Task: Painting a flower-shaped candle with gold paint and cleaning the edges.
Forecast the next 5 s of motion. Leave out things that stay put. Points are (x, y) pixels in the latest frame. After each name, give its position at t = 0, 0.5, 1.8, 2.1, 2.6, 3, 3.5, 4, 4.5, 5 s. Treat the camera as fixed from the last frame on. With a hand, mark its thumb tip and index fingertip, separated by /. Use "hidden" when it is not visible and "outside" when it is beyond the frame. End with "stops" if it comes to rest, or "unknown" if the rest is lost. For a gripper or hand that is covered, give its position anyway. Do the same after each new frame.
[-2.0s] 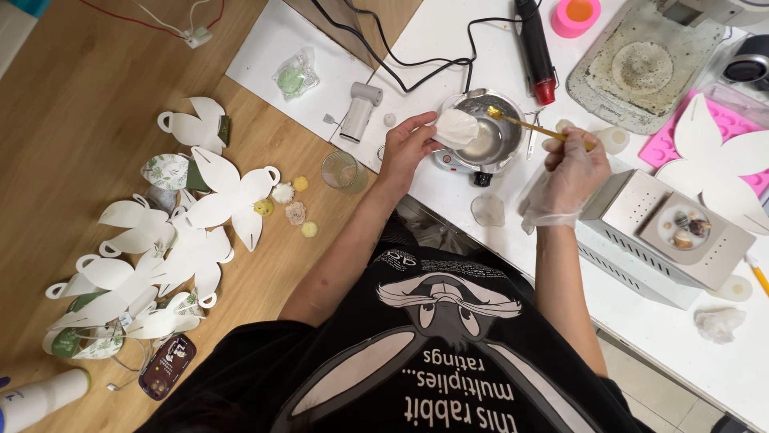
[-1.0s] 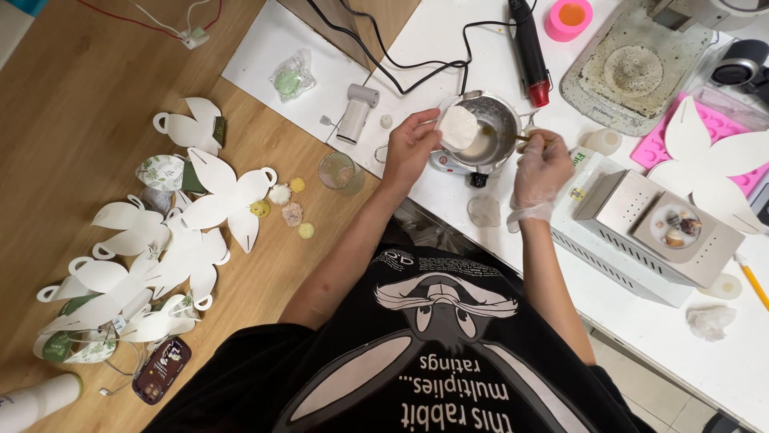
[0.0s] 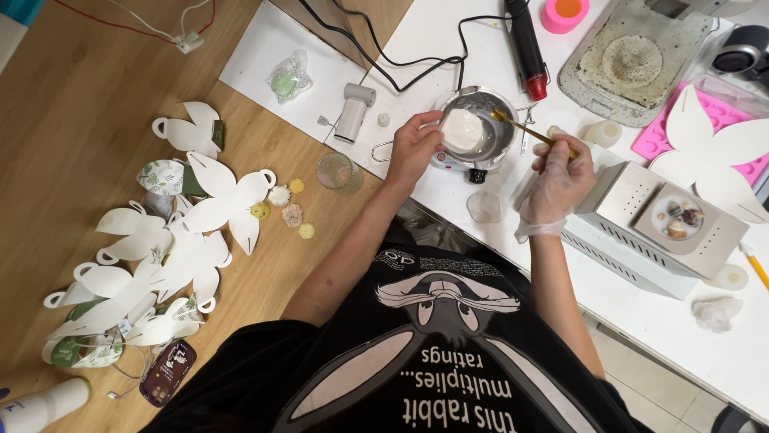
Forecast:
long gold spoon: (533, 133) (515, 143) (524, 140) (521, 137) (528, 137) (507, 136) (509, 136) (503, 144) (505, 133) (522, 128)
right hand: (563, 140)/(555, 135) (543, 140)/(536, 139) (555, 146)/(549, 143) (545, 138)/(538, 135) (559, 137)/(550, 133) (544, 139)/(534, 138) (541, 140)/(533, 138) (523, 137)/(517, 136) (539, 133)/(531, 133) (554, 133)/(545, 129)

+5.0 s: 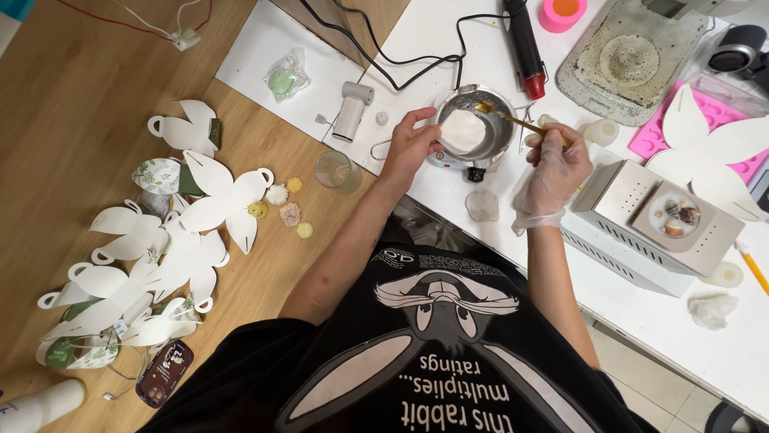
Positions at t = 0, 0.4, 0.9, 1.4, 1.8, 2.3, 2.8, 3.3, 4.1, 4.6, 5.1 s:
long gold spoon: (523, 124) (508, 140) (510, 127) (516, 129) (512, 140) (503, 135) (503, 138) (520, 125) (523, 129) (526, 130) (504, 137)
left hand: (438, 129)/(436, 113) (435, 133)/(433, 110) (430, 127)/(433, 114) (432, 128)/(435, 114) (430, 130)/(433, 112) (445, 125)/(443, 108) (445, 125)/(443, 109) (445, 124)/(441, 108) (442, 124)/(439, 107) (441, 127)/(436, 106) (438, 123)/(438, 93)
right hand: (554, 128)/(546, 124) (528, 134)/(522, 133) (542, 131)/(536, 129) (537, 127)/(529, 127) (538, 139)/(531, 134) (539, 140)/(531, 136) (539, 141)/(530, 139) (553, 135)/(545, 132) (558, 136)/(550, 133) (561, 138)/(552, 134) (527, 131)/(520, 132)

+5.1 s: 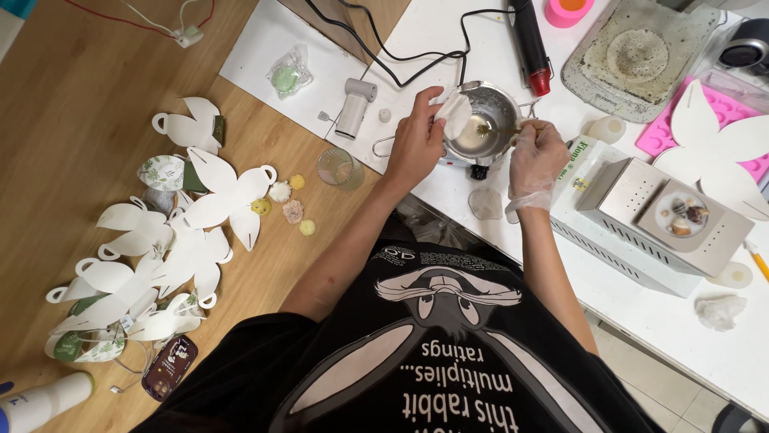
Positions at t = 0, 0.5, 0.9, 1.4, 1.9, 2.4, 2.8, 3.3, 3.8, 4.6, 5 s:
white flower-shaped candle in a translucent mold: (454, 114) (455, 108) (462, 104) (458, 108) (468, 111) (473, 106) (470, 105) (461, 103) (450, 103) (466, 104) (466, 108)
long gold spoon: (507, 132) (533, 124) (526, 121) (502, 139) (524, 133) (529, 127) (524, 127) (525, 136) (527, 135) (522, 139) (527, 130)
left hand: (441, 118)/(440, 87) (434, 119)/(427, 94) (440, 119)/(434, 94) (442, 122)/(442, 95) (444, 122)/(441, 101) (444, 125)/(443, 100) (444, 126)/(441, 99) (443, 121)/(435, 96) (434, 125)/(423, 98) (448, 123)/(435, 103) (446, 126)/(437, 106)
right hand: (531, 126)/(524, 126) (572, 128)/(564, 126) (563, 128)/(553, 123) (529, 132)/(522, 134) (563, 135)/(553, 134) (567, 130)/(557, 129) (562, 130)/(551, 128) (551, 134)/(541, 133) (562, 135)/(555, 134) (561, 142)/(551, 142) (565, 131)/(556, 129)

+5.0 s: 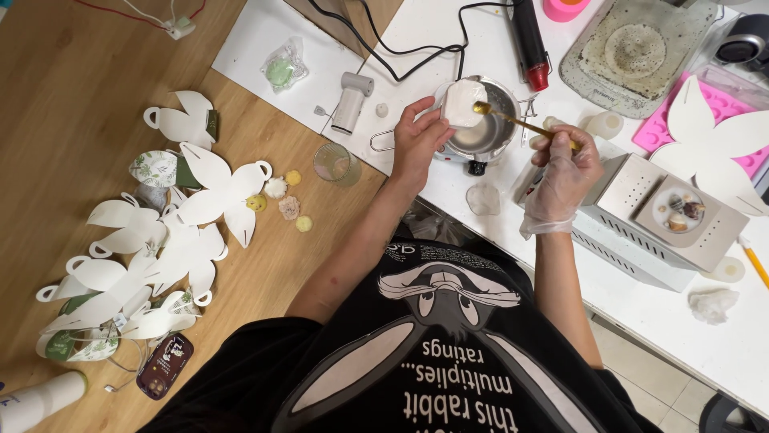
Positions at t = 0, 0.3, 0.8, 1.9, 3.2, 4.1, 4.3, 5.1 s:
white flower-shaped candle in a translucent mold: (464, 103) (452, 108) (444, 114) (473, 109) (445, 119) (462, 118) stops
long gold spoon: (525, 126) (517, 127) (526, 129) (503, 140) (497, 135) (507, 120) (524, 119) (509, 123)
left hand: (444, 121)/(434, 102) (434, 122)/(432, 104) (425, 123)/(424, 111) (451, 117)/(443, 103) (426, 122)/(416, 107) (438, 115)/(428, 101) stops
right hand: (563, 128)/(554, 126) (542, 124)/(534, 124) (563, 128)/(555, 128) (534, 153)/(528, 148) (528, 128)/(520, 129) (539, 128)/(531, 125) (551, 129)/(543, 123) (543, 126)/(535, 125)

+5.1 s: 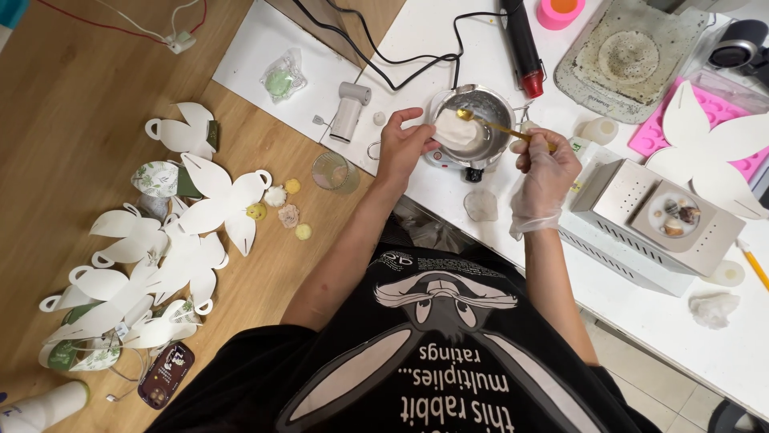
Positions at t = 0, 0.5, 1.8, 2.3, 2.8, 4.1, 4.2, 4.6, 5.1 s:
white flower-shaped candle in a translucent mold: (458, 130) (451, 125) (455, 107) (457, 107) (451, 113) (449, 128) (450, 128) (452, 124) (450, 132)
long gold spoon: (505, 130) (515, 131) (498, 141) (502, 143) (501, 141) (501, 143) (517, 139) (511, 143) (504, 139)
right hand: (538, 132)/(530, 132) (536, 135)/(529, 130) (527, 153)/(520, 146) (532, 153)/(526, 148) (528, 138)/(520, 139) (530, 144)/(522, 143) (550, 144)/(540, 141) (544, 149)/(536, 147) (525, 135)/(519, 133)

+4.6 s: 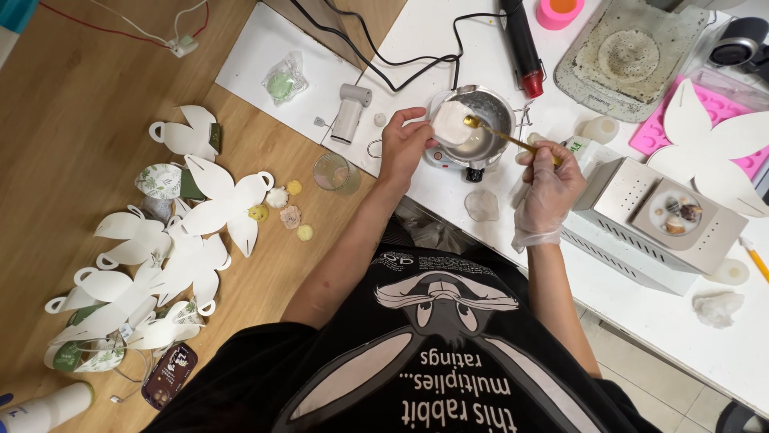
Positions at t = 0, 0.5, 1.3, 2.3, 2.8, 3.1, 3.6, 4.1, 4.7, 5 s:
white flower-shaped candle in a translucent mold: (453, 123) (451, 131) (465, 137) (461, 133) (458, 126) (460, 118) (458, 112) (443, 123) (458, 122) (456, 120)
long gold spoon: (512, 141) (505, 137) (510, 135) (524, 135) (528, 135) (530, 137) (539, 124) (499, 134) (504, 126) (505, 127)
left hand: (429, 129)/(424, 113) (427, 130)/(433, 121) (437, 129)/(445, 123) (437, 129)/(440, 119) (437, 133)/(437, 113) (438, 135)/(438, 110) (445, 141)/(449, 106) (434, 144)/(435, 119) (427, 110)/(453, 114) (426, 107)/(452, 111)
right hand: (545, 147)/(537, 145) (526, 133)/(520, 131) (541, 144)/(535, 138) (558, 141)/(548, 138) (562, 141)/(552, 138) (561, 142)/(554, 139) (582, 135)/(572, 130) (528, 132)/(521, 131) (539, 129)/(531, 126) (541, 130)/(533, 128)

